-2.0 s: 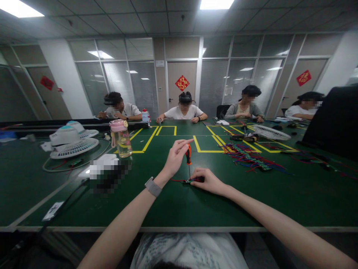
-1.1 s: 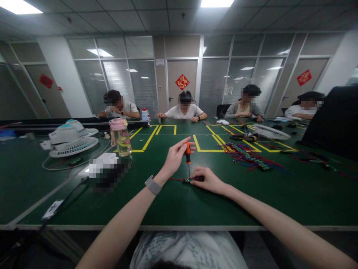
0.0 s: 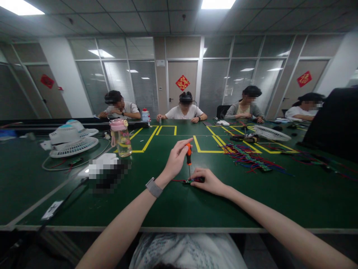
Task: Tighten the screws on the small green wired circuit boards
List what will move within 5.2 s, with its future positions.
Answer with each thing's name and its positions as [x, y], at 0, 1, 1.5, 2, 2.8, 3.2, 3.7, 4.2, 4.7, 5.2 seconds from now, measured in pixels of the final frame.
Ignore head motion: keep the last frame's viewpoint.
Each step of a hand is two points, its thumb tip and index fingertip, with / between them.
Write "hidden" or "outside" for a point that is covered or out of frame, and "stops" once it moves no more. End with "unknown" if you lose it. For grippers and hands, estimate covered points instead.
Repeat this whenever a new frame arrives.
orange and black screwdriver: [189, 160] [189, 160] [189, 160] [188, 161] [190, 161] [189, 160] [189, 161] [188, 160] [184, 158] [187, 168]
left hand: [189, 146]/[194, 140] [191, 148]/[194, 142] [188, 146]/[193, 140] [192, 149]/[194, 142] [189, 147]/[196, 141] [189, 147]/[194, 139] [194, 151]/[195, 143] [192, 149]/[192, 141] [184, 144]/[182, 138] [194, 178]/[194, 170]

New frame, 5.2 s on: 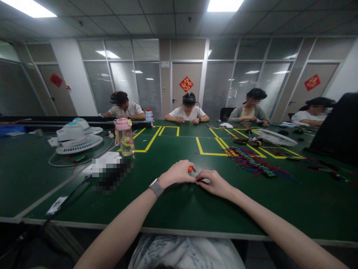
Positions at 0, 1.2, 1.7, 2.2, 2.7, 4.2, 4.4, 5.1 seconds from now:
orange and black screwdriver: [189, 170] [180, 155] [180, 164] [193, 183] stops
small green wired circuit board: [194, 182] [193, 182] [211, 186] [264, 186] [264, 187] [279, 188] [279, 182] [277, 177]
left hand: [196, 180]/[196, 172] [192, 150]/[193, 154] [194, 160]/[191, 164] [209, 186]/[207, 187] stops
right hand: [198, 183]/[195, 183] [195, 180]/[197, 183] [214, 187]/[216, 190] [265, 187]/[267, 190] [265, 190]/[269, 193] [287, 192]/[277, 191] [285, 190]/[275, 182] [281, 180]/[275, 172]

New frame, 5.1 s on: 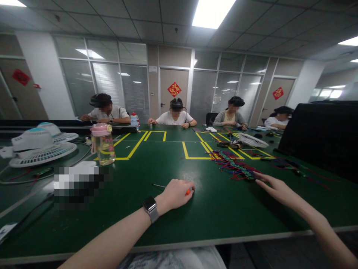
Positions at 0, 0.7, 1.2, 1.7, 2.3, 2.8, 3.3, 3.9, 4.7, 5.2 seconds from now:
small green wired circuit board: hidden hidden hidden hidden [213, 153] [210, 153] [207, 152] [202, 152] [196, 153] [181, 158]
left hand: [192, 191]/[193, 192] [192, 192]/[193, 191] [192, 192]/[193, 191] [192, 192]/[193, 191] [191, 192]/[193, 191] [191, 192]/[193, 191] [191, 192]/[193, 191] [191, 192]/[193, 191] [192, 193]/[193, 191] [191, 184]/[190, 183]
right hand: [257, 180]/[252, 173] [212, 149]/[214, 147] [208, 153]/[210, 151] stops

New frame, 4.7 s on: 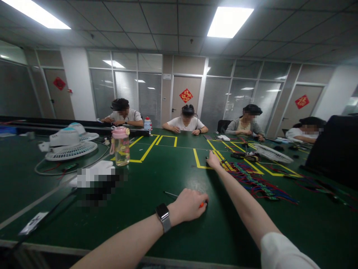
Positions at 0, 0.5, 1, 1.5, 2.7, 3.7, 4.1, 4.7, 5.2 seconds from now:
orange and black screwdriver: [189, 200] [188, 194] [176, 170] [184, 174] [190, 175] stops
small green wired circuit board: [208, 161] [192, 165] [183, 198] [183, 200] [184, 200] stops
left hand: [205, 205]/[205, 203] [205, 196]/[203, 193] [175, 149]/[177, 154] [185, 156]/[186, 160] [196, 166]/[199, 160] [195, 165]/[197, 161] [193, 163]/[196, 159] [192, 163]/[195, 160] [190, 162]/[193, 159]
right hand: [206, 158]/[209, 153] [196, 167]/[193, 159] [187, 201]/[182, 198] [188, 204]/[183, 202] [188, 204]/[184, 202] [191, 203]/[187, 202] [189, 204]/[186, 200] stops

